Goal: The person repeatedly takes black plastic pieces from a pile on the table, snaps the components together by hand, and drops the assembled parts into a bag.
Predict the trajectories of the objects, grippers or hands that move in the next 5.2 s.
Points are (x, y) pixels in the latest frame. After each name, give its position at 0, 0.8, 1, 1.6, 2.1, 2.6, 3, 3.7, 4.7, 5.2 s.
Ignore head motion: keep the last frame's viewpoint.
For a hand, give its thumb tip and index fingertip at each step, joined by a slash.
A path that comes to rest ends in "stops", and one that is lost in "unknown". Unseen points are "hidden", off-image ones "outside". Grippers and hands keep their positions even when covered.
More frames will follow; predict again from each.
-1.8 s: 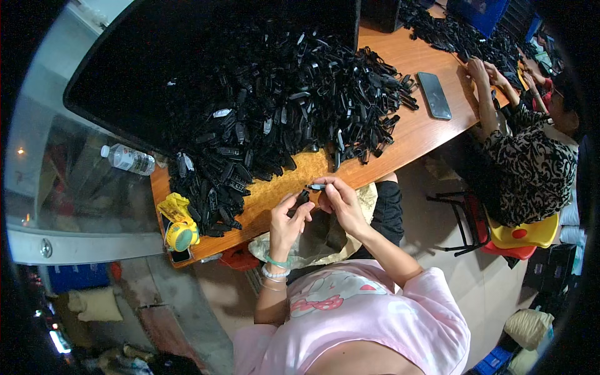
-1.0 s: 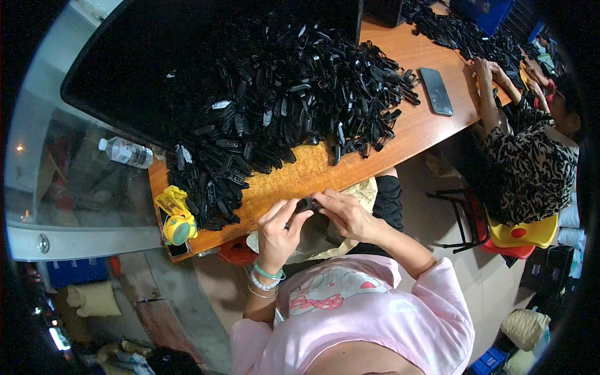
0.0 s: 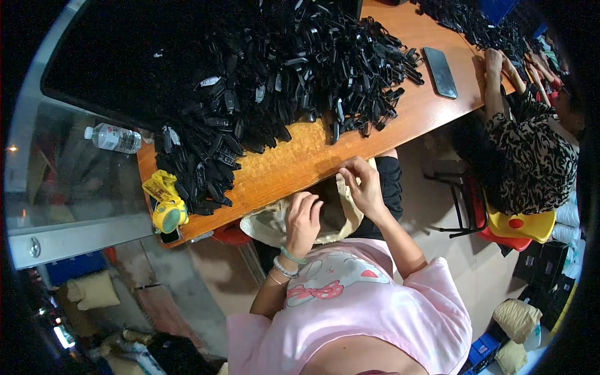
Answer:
black plastic clip cover: hidden hidden hidden hidden (292, 176) (289, 180) (287, 192) (309, 198) (301, 199) hidden
black plastic clip frame: hidden hidden hidden hidden hidden (326, 159) (328, 168) (323, 197) (308, 202) hidden
left hand: (317, 198)/(313, 191) (295, 158)/(268, 132) (297, 166)/(267, 136) (295, 162)/(263, 145) (307, 166)/(272, 151) (292, 183)/(282, 176) (298, 190)/(287, 174) (311, 204)/(304, 191) (294, 199)/(300, 187) (290, 164)/(280, 162)
right hand: (341, 166)/(341, 164) (261, 122)/(258, 107) (269, 145)/(265, 129) (277, 166)/(264, 140) (329, 163)/(332, 150) (334, 165)/(335, 158) (335, 172)/(335, 159) (331, 203)/(320, 184) (308, 203)/(309, 193) (335, 152)/(334, 143)

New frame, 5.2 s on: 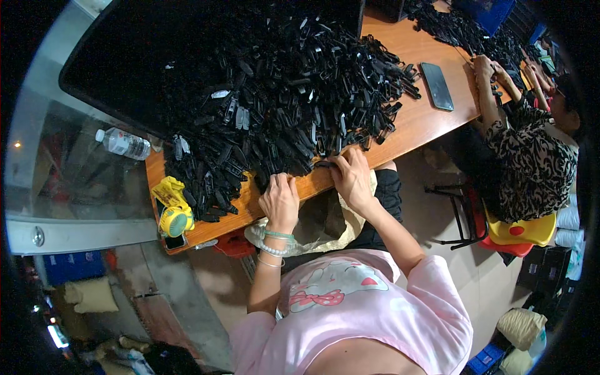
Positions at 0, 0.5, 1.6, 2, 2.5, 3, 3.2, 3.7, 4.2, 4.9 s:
black plastic clip cover: hidden (286, 192) (301, 217) (308, 208) hidden hidden hidden hidden hidden hidden
black plastic clip frame: (324, 164) (344, 176) (316, 212) (317, 210) hidden hidden hidden hidden hidden hidden
black plastic clip cover: hidden hidden hidden hidden hidden (299, 163) (298, 169) (310, 200) (310, 206) (313, 192)
black plastic clip frame: hidden hidden hidden hidden hidden (321, 153) (330, 150) (326, 191) (321, 204) (319, 194)
left hand: (293, 176)/(283, 174) (292, 186)/(289, 186) (309, 219)/(300, 209) (314, 207)/(311, 198) (314, 212)/(311, 203) (296, 169)/(297, 162) (296, 175)/(294, 172) (312, 205)/(307, 193) (311, 208)/(307, 198) (298, 181)/(310, 179)
right hand: (336, 165)/(335, 156) (336, 175)/(330, 166) (322, 216)/(310, 196) (321, 215)/(313, 194) (326, 198)/(324, 191) (320, 153)/(324, 148) (328, 156)/(332, 145) (328, 204)/(322, 182) (330, 213)/(319, 193) (326, 188)/(324, 178)

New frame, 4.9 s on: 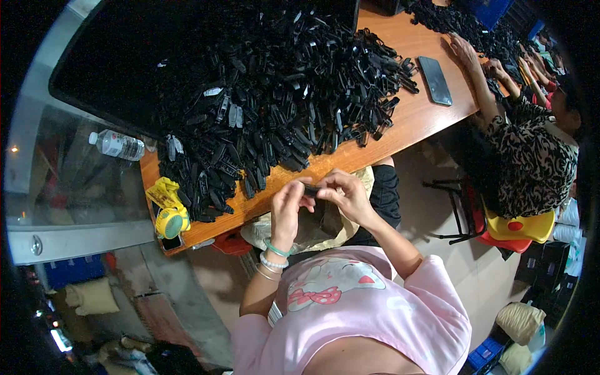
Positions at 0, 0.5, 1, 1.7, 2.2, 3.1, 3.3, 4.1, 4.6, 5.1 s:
black plastic clip cover: hidden (285, 164) (308, 194) (310, 200) (321, 194) hidden hidden hidden hidden hidden
black plastic clip frame: hidden (322, 156) (323, 190) (321, 199) (327, 197) hidden hidden hidden hidden hidden
black plastic clip cover: hidden hidden hidden hidden hidden (295, 182) (296, 179) (296, 166) stops
black plastic clip cover: hidden hidden hidden hidden hidden hidden hidden (305, 153) (298, 168) (310, 199)
black plastic clip frame: hidden hidden hidden hidden hidden hidden (325, 156) (323, 169) (330, 174) (324, 198)
left hand: (295, 179)/(308, 176) (290, 173)/(289, 161) (311, 201)/(307, 184) (315, 203)/(309, 193) (319, 198)/(318, 186) (293, 158)/(296, 167) (298, 151)/(303, 139) (294, 152)/(294, 144) (300, 174)/(295, 160) (311, 202)/(304, 190)
right hand: (324, 186)/(322, 175) (329, 160)/(325, 153) (326, 193)/(318, 170) (326, 205)/(319, 185) (324, 201)/(321, 179) (339, 151)/(331, 136) (332, 163)/(324, 152) (326, 171)/(324, 157) (338, 179)/(332, 160) (334, 205)/(324, 183)

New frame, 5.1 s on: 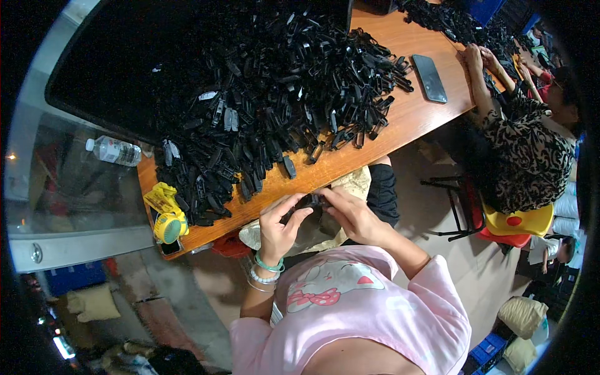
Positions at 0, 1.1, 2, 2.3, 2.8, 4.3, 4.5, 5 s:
black plastic clip cover: (290, 168) (290, 168) (304, 199) (305, 204) (309, 200) hidden hidden hidden
black plastic clip frame: (316, 153) (318, 154) (320, 198) (317, 202) (315, 201) hidden hidden hidden
black plastic clip cover: hidden hidden hidden hidden hidden (270, 201) (289, 209) (298, 209)
black plastic clip frame: hidden hidden hidden hidden hidden (306, 186) (302, 206) (304, 207)
left hand: (307, 204)/(299, 193) (302, 189)/(296, 184) (305, 207)/(304, 193) (307, 209)/(301, 197) (315, 198)/(313, 193) (275, 204)/(262, 194) (294, 213)/(285, 199) (308, 206)/(300, 196)
right hand: (331, 206)/(320, 184) (321, 160)/(324, 154) (320, 201)/(312, 185) (324, 208)/(316, 193) (321, 206)/(313, 186) (307, 190)/(299, 177) (308, 210)/(297, 196) (313, 214)/(304, 194)

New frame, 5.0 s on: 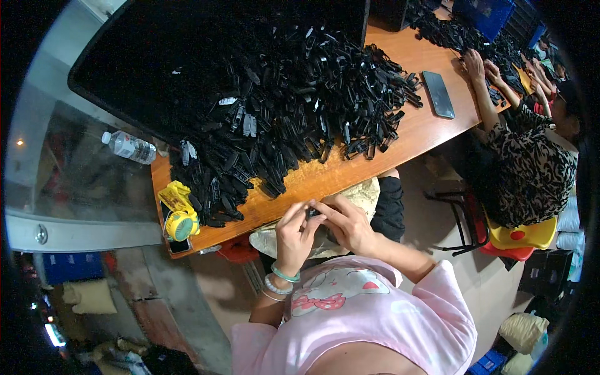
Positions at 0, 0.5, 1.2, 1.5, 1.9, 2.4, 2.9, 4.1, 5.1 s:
black plastic clip cover: hidden hidden (274, 191) (287, 195) (301, 207) (308, 207) (319, 210) hidden hidden
black plastic clip frame: hidden (323, 153) (323, 159) (321, 184) (313, 204) (316, 205) (325, 212) hidden hidden
black plastic clip frame: hidden hidden hidden (328, 152) (328, 152) (328, 152) (328, 152) (328, 152) (325, 183)
left hand: (319, 210)/(312, 201) (291, 209)/(301, 204) (271, 194)/(268, 182) (290, 200)/(279, 186) (302, 213)/(295, 201) (311, 211)/(307, 203) (311, 211)/(315, 201) (288, 192)/(283, 192) (309, 206)/(307, 194)
right hand: (323, 219)/(316, 199) (308, 212)/(309, 199) (322, 167)/(325, 157) (325, 182)/(316, 168) (318, 209)/(310, 191) (325, 216)/(317, 194) (321, 218)/(326, 203) (337, 167)/(337, 162) (327, 189)/(321, 171)

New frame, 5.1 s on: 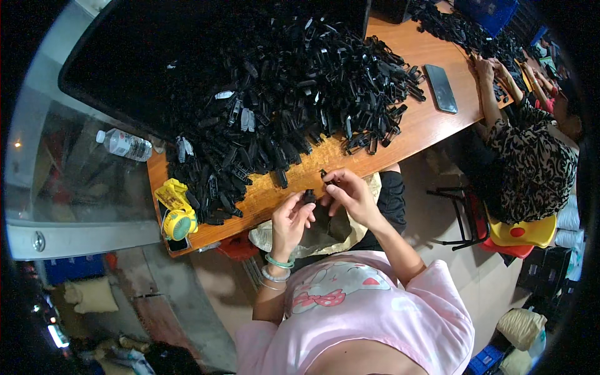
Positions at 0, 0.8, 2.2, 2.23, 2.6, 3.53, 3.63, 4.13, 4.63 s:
black plastic clip frame: (327, 179) (328, 204) hidden hidden hidden hidden hidden hidden hidden
black plastic clip cover: (281, 178) (281, 178) (281, 178) (281, 178) (276, 179) (315, 211) (318, 209) (326, 200) (322, 198)
black plastic clip frame: hidden hidden (353, 145) (351, 147) (338, 149) (328, 208) (331, 206) (332, 204) (329, 201)
left hand: (311, 203)/(308, 190) (318, 208)/(312, 197) (267, 177)/(271, 184) (273, 174)/(270, 180) (282, 181)/(275, 183) (323, 212)/(313, 204) (328, 210)/(317, 202) (319, 204)/(323, 188) (313, 200)/(317, 188)
right hand: (329, 185)/(323, 166) (337, 211)/(328, 189) (365, 147)/(364, 137) (360, 149)/(359, 139) (347, 154)/(344, 144) (340, 216)/(329, 194) (342, 215)/(330, 192) (329, 207)/(329, 189) (327, 203)/(330, 192)

